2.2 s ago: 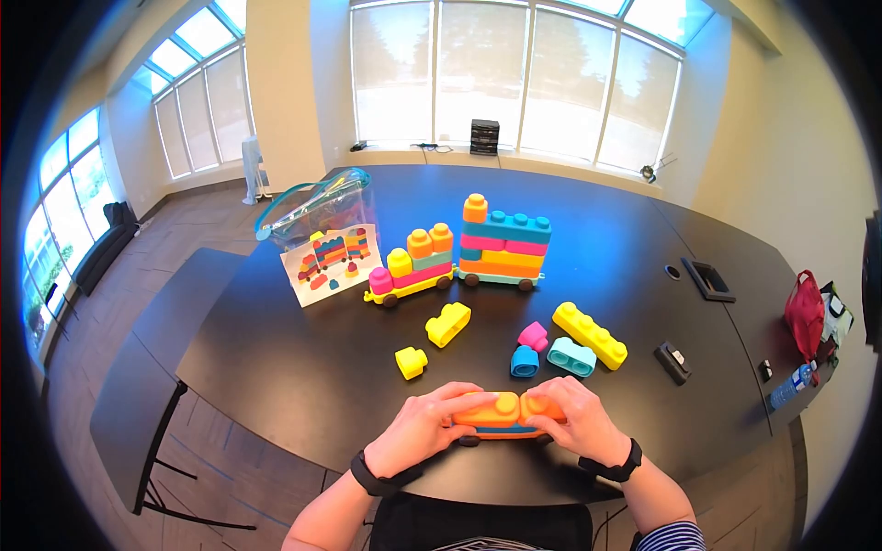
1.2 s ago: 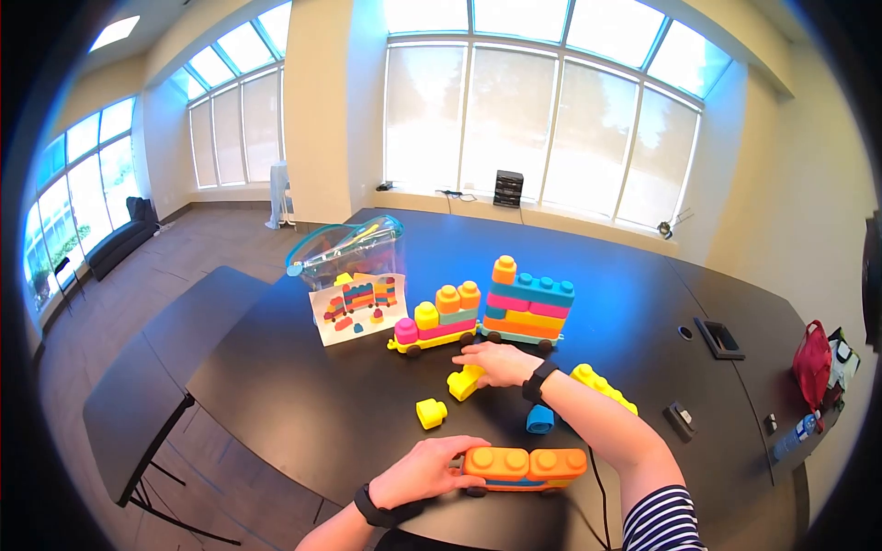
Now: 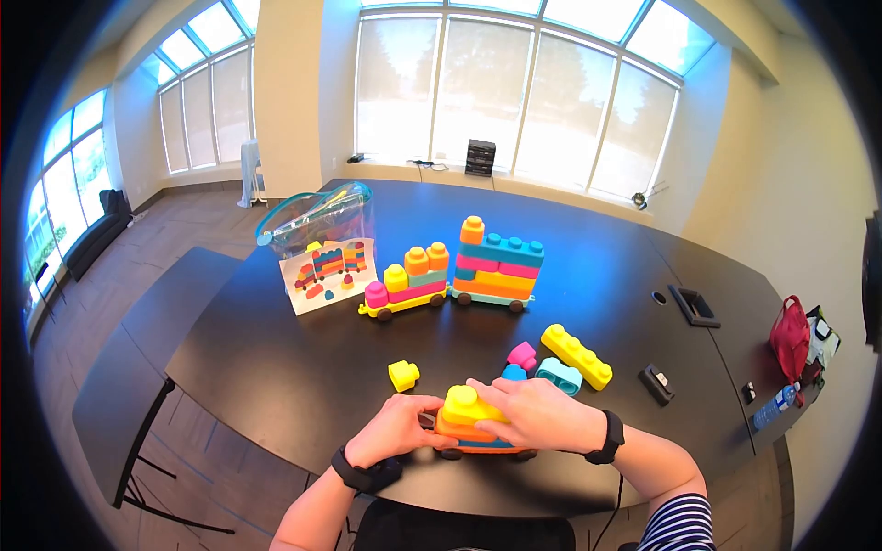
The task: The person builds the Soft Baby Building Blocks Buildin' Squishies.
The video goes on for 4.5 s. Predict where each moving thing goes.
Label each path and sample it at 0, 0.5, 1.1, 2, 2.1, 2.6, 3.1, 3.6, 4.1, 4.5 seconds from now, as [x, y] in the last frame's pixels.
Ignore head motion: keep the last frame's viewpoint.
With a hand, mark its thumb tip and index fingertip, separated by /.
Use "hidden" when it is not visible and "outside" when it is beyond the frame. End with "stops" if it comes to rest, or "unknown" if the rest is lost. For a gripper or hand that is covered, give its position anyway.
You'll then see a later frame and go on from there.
orange toy wagon with stacked blocks: [482, 438] [484, 438] [483, 440] [481, 441] [482, 442] [510, 452] [510, 443] [497, 443] [480, 441] [467, 433]
yellow two-stud block: [471, 406] [473, 409] [469, 415] [471, 413] [471, 413] [507, 421] [486, 414] [480, 414] [459, 411] [431, 406]
yellow single-stud block: [402, 375] [402, 375] [402, 375] [405, 383] [401, 380] [516, 405] [550, 407] [534, 419] [516, 420] [507, 419]
left hand: [454, 445]/[452, 413] [458, 444]/[456, 408] [461, 444]/[455, 411] [404, 404]/[406, 371] [396, 393]/[396, 362] [497, 420]/[486, 363] [484, 435]/[485, 391] [469, 439]/[470, 393] [448, 434]/[449, 391] [421, 429]/[420, 386]
right hand: [482, 427]/[472, 384] [480, 426]/[469, 385] [482, 429]/[466, 389] [483, 429]/[467, 389] [484, 429]/[468, 389] [499, 428]/[499, 365] [538, 417]/[533, 379] [528, 432]/[517, 397] [507, 435]/[495, 398] [565, 355]/[564, 330]

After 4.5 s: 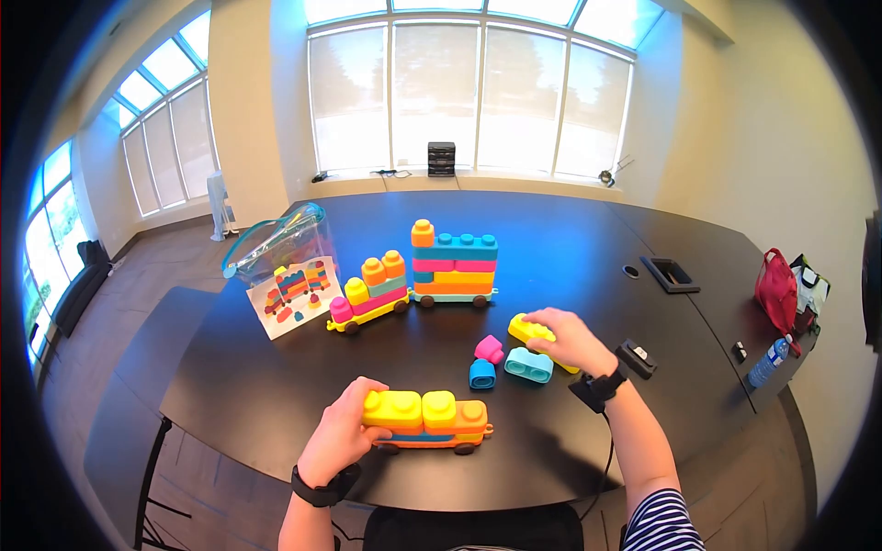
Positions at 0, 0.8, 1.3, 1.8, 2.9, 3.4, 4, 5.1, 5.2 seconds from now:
orange toy wagon with stacked blocks: [431, 431] [441, 433] [441, 436] [440, 437] [438, 438] [438, 441] [434, 443] [454, 396] [460, 385]
yellow two-stud block: [393, 409] [404, 409] [406, 409] [406, 408] [403, 409] [406, 416] [404, 419] [426, 371] [435, 359]
yellow single-stud block: [438, 409] [438, 409] [438, 409] [438, 409] [438, 409] [438, 409] [438, 409] [469, 380] [476, 368]
blue single-stud block: [482, 373] [492, 384] [486, 404] [483, 407] [488, 405] hidden hidden [498, 379] [504, 368]
long yellow four-stud block: [542, 340] [542, 340] [542, 340] [542, 340] [470, 335] [431, 395] [426, 398] [457, 353] [464, 340]
pink single-stud block: [489, 350] [489, 350] [489, 350] [489, 350] [489, 350] [489, 350] [489, 350] [523, 334] [528, 333]
left hand: [389, 433]/[381, 391] [400, 432]/[393, 390] [403, 432]/[395, 390] [401, 432]/[392, 391] [394, 427]/[384, 369] [400, 427]/[384, 353] [395, 426]/[395, 370] [409, 375]/[406, 336] [415, 362]/[414, 324]
right hand: [527, 343]/[523, 318] [497, 400]/[489, 368] [491, 423]/[474, 387] [482, 426]/[470, 390] [499, 360]/[491, 316] [458, 408]/[442, 373] [450, 408]/[434, 378] [523, 349]/[525, 327] [520, 349]/[528, 324]

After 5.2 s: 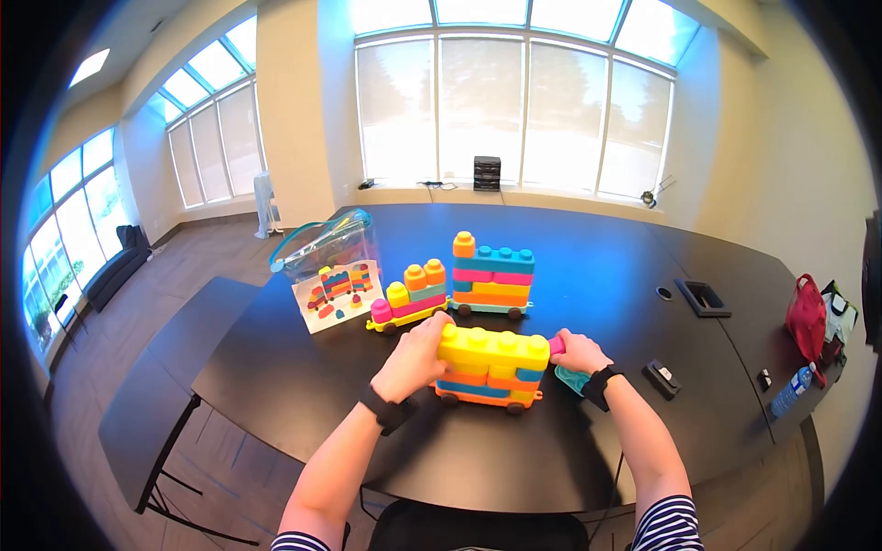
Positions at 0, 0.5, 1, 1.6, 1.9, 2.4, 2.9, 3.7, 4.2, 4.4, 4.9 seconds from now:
orange toy wagon with stacked blocks: [487, 387] [496, 361] [497, 362] [500, 362] [495, 362] [497, 361] [497, 359] [496, 360] [507, 361] [537, 355] [577, 323]
yellow two-stud block: [466, 361] [475, 337] [479, 337] [483, 339] [481, 340] [482, 339] [482, 337] [482, 337] [492, 338] [522, 334] [565, 299]
yellow single-stud block: [502, 369] [510, 342] [513, 342] [512, 341] [509, 342] [512, 342] [511, 341] [511, 340] [524, 342] [556, 337] [592, 309]
blue single-stud block: [529, 375] [535, 345] [539, 345] [537, 344] [537, 343] [537, 342] [538, 342] [537, 343] hidden hidden hidden
long yellow four-stud block: [495, 346] [503, 318] [506, 319] [504, 323] [497, 327] [504, 326] [506, 323] [506, 325] [519, 327] [549, 322] [588, 292]
light teal two-stud block: [571, 377] [578, 372] [530, 278] [500, 296] [493, 307] [503, 305] [506, 302] [504, 303] [517, 305] [553, 301] [593, 276]
pink single-stud block: [557, 346] [563, 351] [563, 351] [563, 351] [563, 351] [563, 351] [564, 350] [546, 305] [558, 308] [591, 304] [624, 286]
left hand: [446, 363]/[449, 327] [455, 336]/[458, 302] [459, 336]/[462, 301] [460, 338]/[460, 302] [461, 339]/[458, 303] [459, 338]/[458, 303] [460, 338]/[459, 302] [461, 341]/[459, 303] [474, 342]/[472, 306] [513, 329]/[506, 280] [518, 284]/[519, 247]
right hand: [548, 361]/[559, 338] [575, 384]/[587, 353] [529, 294]/[527, 257] [501, 314]/[488, 274] [502, 315]/[482, 287] [512, 299]/[496, 272] [558, 362]/[561, 339] [535, 317]/[542, 294] [536, 347]/[539, 313] [570, 341]/[574, 314] [601, 316]/[613, 294]

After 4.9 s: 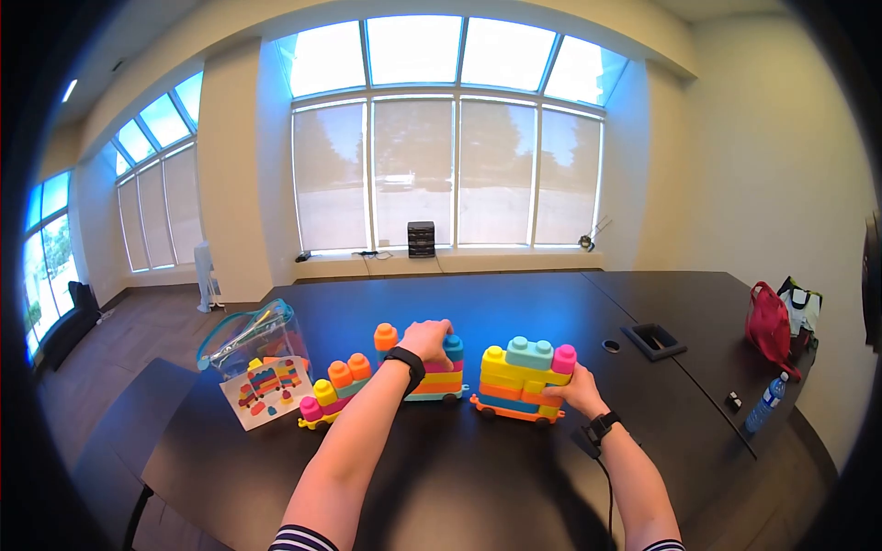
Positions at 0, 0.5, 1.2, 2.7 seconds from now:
left hand: [449, 371]/[447, 330] [441, 370]/[439, 340] [454, 356]/[451, 320] [300, 509]/[287, 497]
right hand: [543, 392]/[553, 366] [534, 387]/[549, 363] [531, 384]/[552, 358] [561, 472]/[570, 470]

